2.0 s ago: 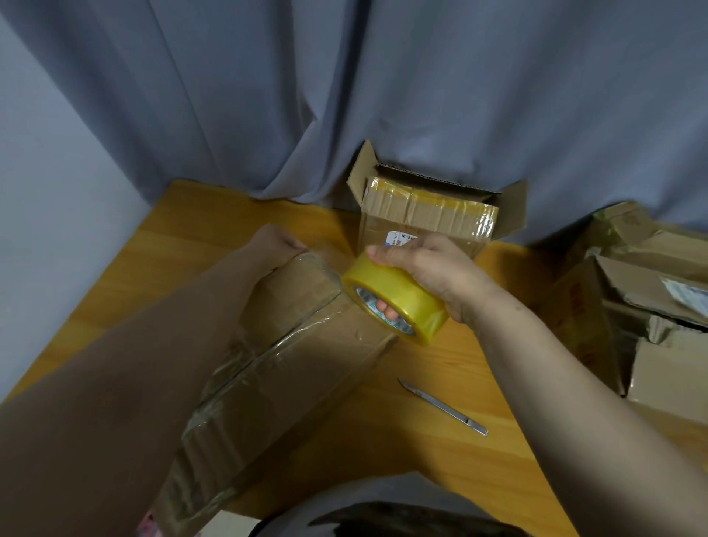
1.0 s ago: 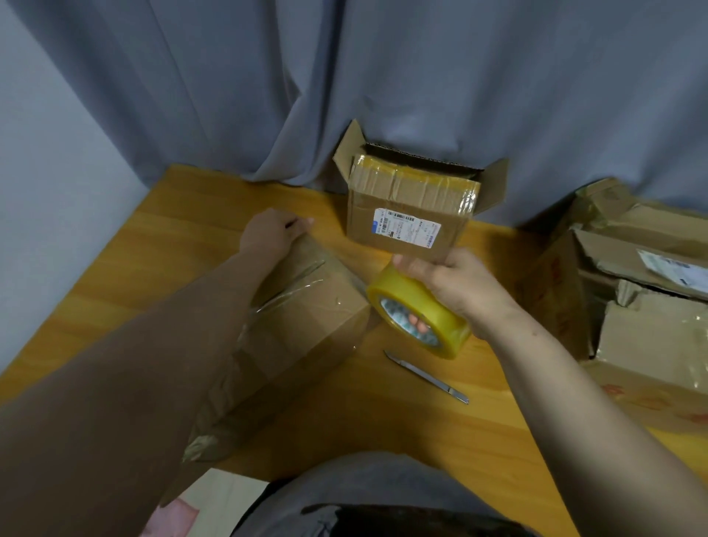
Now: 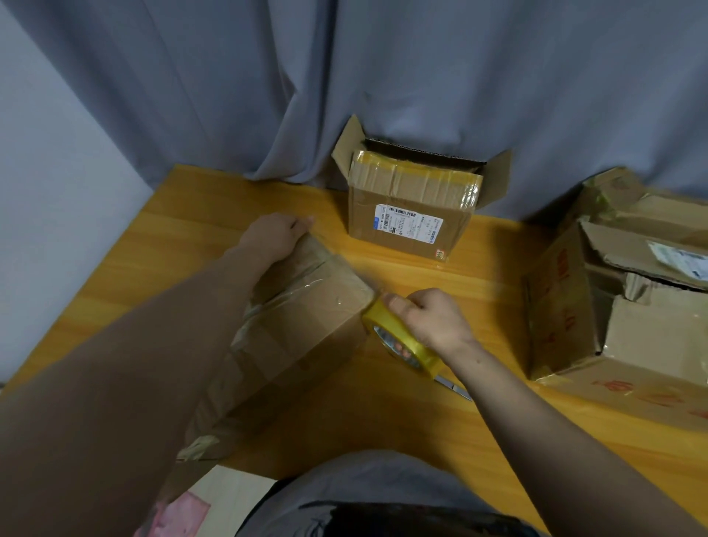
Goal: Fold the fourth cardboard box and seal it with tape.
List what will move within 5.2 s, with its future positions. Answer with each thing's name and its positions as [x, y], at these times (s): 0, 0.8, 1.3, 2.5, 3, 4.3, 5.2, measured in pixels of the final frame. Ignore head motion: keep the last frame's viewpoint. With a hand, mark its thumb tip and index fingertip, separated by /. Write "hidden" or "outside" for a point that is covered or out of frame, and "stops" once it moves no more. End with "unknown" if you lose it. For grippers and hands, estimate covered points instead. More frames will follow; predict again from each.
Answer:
long taped cardboard box: [265, 343] [234, 332] [224, 291] [226, 291] [219, 293] [229, 290] [229, 290]
yellowish packing tape roll: [403, 337] [401, 343] [353, 352] [340, 360] [329, 374] [333, 375] [327, 380]
slim metal utility knife: [448, 384] [448, 384] hidden [421, 351] [334, 278] [340, 256] [397, 307]
left hand: [310, 213]/[295, 237] [366, 311]/[361, 260] [324, 306]/[323, 252] [334, 299]/[324, 248] [304, 327]/[286, 310] [324, 326]/[323, 332] [314, 329]/[321, 335]
right hand: [380, 291]/[394, 326] [379, 294]/[383, 332] [334, 323]/[343, 343] [435, 377]/[437, 369] [323, 313]/[308, 284] [342, 267]/[352, 311] [384, 323]/[376, 329]

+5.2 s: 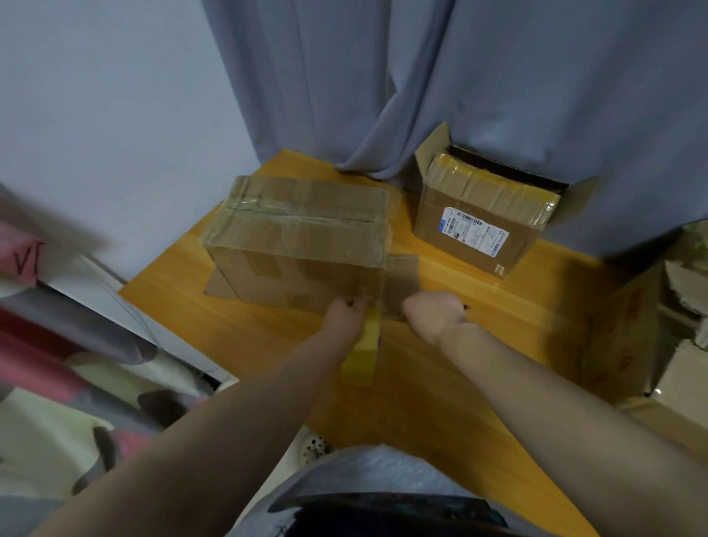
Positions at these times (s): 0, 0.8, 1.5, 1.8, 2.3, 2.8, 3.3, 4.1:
yellowish packing tape roll: [361, 345] [354, 348] [338, 349] [364, 356] [445, 364] [461, 360] [461, 356] [467, 351]
slim metal utility knife: [442, 307] [456, 398] stops
left hand: [360, 297]/[365, 306] [361, 306]/[359, 316] [354, 312]/[354, 318] [379, 335]/[379, 324] [448, 340]/[442, 313] [443, 304]/[447, 314] [447, 324]/[450, 319] [457, 329]/[454, 298]
right hand: [425, 309]/[416, 314] [359, 277]/[358, 230] [375, 287]/[357, 231] [421, 299]/[408, 290] [461, 324]/[455, 328] [466, 317]/[482, 283] [459, 320]/[459, 308] [470, 316]/[464, 313]

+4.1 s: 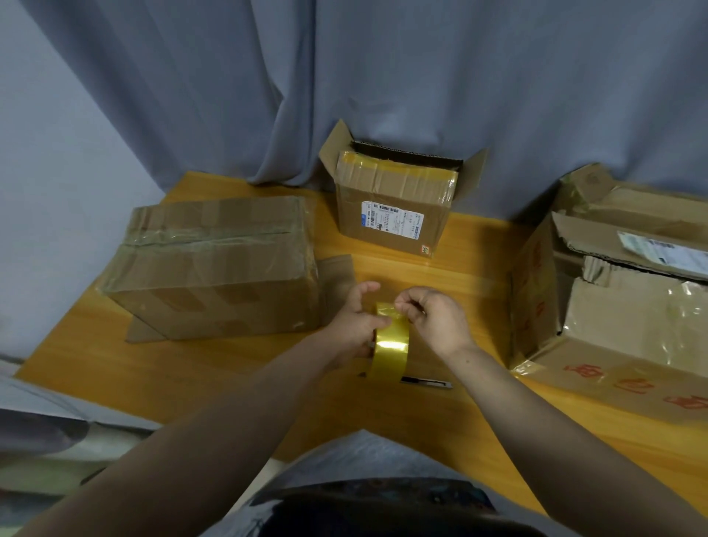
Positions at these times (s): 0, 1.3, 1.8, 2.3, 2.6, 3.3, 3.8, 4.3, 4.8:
yellowish packing tape roll: [389, 344] [442, 314] [432, 324] [422, 334] stops
left hand: [393, 318]/[384, 288] [328, 255]/[338, 236] [286, 297]/[264, 223] [292, 291]/[265, 221] [283, 305]/[267, 229] [265, 314]/[264, 234] [160, 327]/[161, 280] [185, 325]/[177, 299] [185, 312]/[187, 311]
right hand: [401, 303]/[396, 301] [433, 311]/[438, 300] [276, 223]/[285, 201] [285, 245]/[284, 220] [279, 282]/[277, 275] [290, 223]/[299, 214] [289, 272]/[264, 253] [280, 271]/[275, 265] [287, 271]/[283, 270]

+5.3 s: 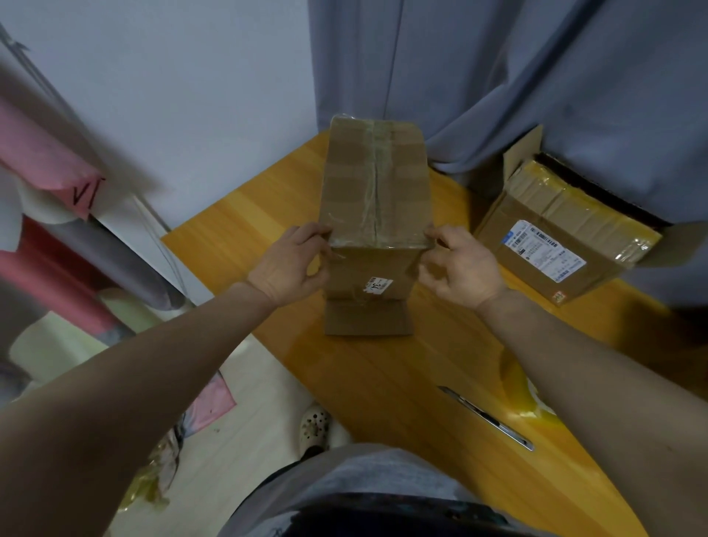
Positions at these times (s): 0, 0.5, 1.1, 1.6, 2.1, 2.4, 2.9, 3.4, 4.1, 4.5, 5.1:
left hand: [327, 266]/[324, 261] [357, 251]/[358, 218] [354, 252]/[348, 228] [372, 241]/[374, 208] [368, 244]/[363, 207] [370, 246]/[381, 216] [359, 250]/[365, 235] [338, 259]/[352, 229] [366, 248]/[348, 244] [354, 243]/[366, 232] [360, 244]/[377, 235]
right hand: [422, 264]/[428, 269] [407, 250]/[410, 236] [399, 256]/[407, 240] [439, 275]/[405, 231] [414, 259]/[407, 241] [388, 249]/[408, 244] [401, 258]/[408, 247] [412, 277]/[405, 234] [395, 253]/[411, 238] [403, 249]/[410, 242] [414, 251]/[408, 241]

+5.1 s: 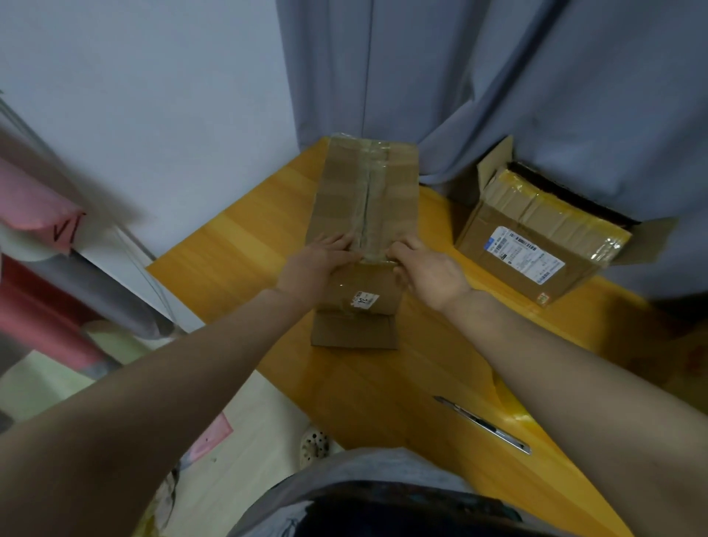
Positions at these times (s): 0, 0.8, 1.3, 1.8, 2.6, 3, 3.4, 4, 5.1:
long taped cardboard box: [363, 236] [326, 272] [347, 258] [380, 261] [399, 264] stops
yellowish packing tape roll: [518, 395] [518, 395] [518, 395] [563, 402] [519, 351] [519, 345] [528, 347] [556, 342] [524, 273]
left hand: [345, 262]/[360, 252] [269, 250]/[276, 240] [400, 304]/[395, 251] [422, 277]/[421, 247] [468, 325]/[483, 276] [497, 333]/[499, 281] [494, 288]/[490, 256] [471, 243]/[453, 268] [313, 277]/[318, 298]
right hand: [397, 266]/[391, 256] [421, 262]/[409, 239] [449, 283]/[427, 255] [523, 373]/[514, 348] [499, 381]/[495, 357] [483, 352]/[482, 332] [488, 366]/[489, 328] [530, 291]/[511, 294] [434, 219]/[466, 225]

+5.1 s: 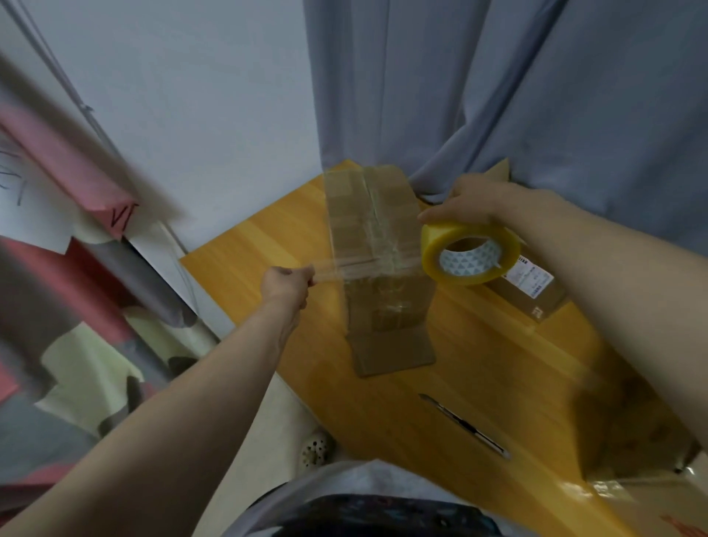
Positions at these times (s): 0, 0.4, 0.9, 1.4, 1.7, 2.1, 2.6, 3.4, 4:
long taped cardboard box: [381, 255] [381, 255] [381, 255] [377, 247] [379, 247] [388, 244] [393, 244] [367, 230] [369, 234]
yellowish packing tape roll: [469, 252] [453, 249] [449, 252] [449, 247] [469, 257] [517, 255] [495, 293] [412, 321] [421, 317]
left hand: [311, 264]/[312, 281] [307, 278]/[309, 292] [343, 285]/[331, 296] [355, 256]/[353, 274] [352, 256]/[352, 274] [350, 253]/[349, 271] [350, 250]/[350, 261] [399, 271]/[381, 236] [394, 268]/[381, 236]
right hand: [411, 215]/[443, 224] [398, 223]/[425, 219] [397, 228]/[425, 221] [398, 219]/[426, 224] [429, 218]/[457, 239] [457, 239]/[488, 236] [446, 269]/[477, 282] [404, 289]/[404, 309] [453, 340]/[450, 349]

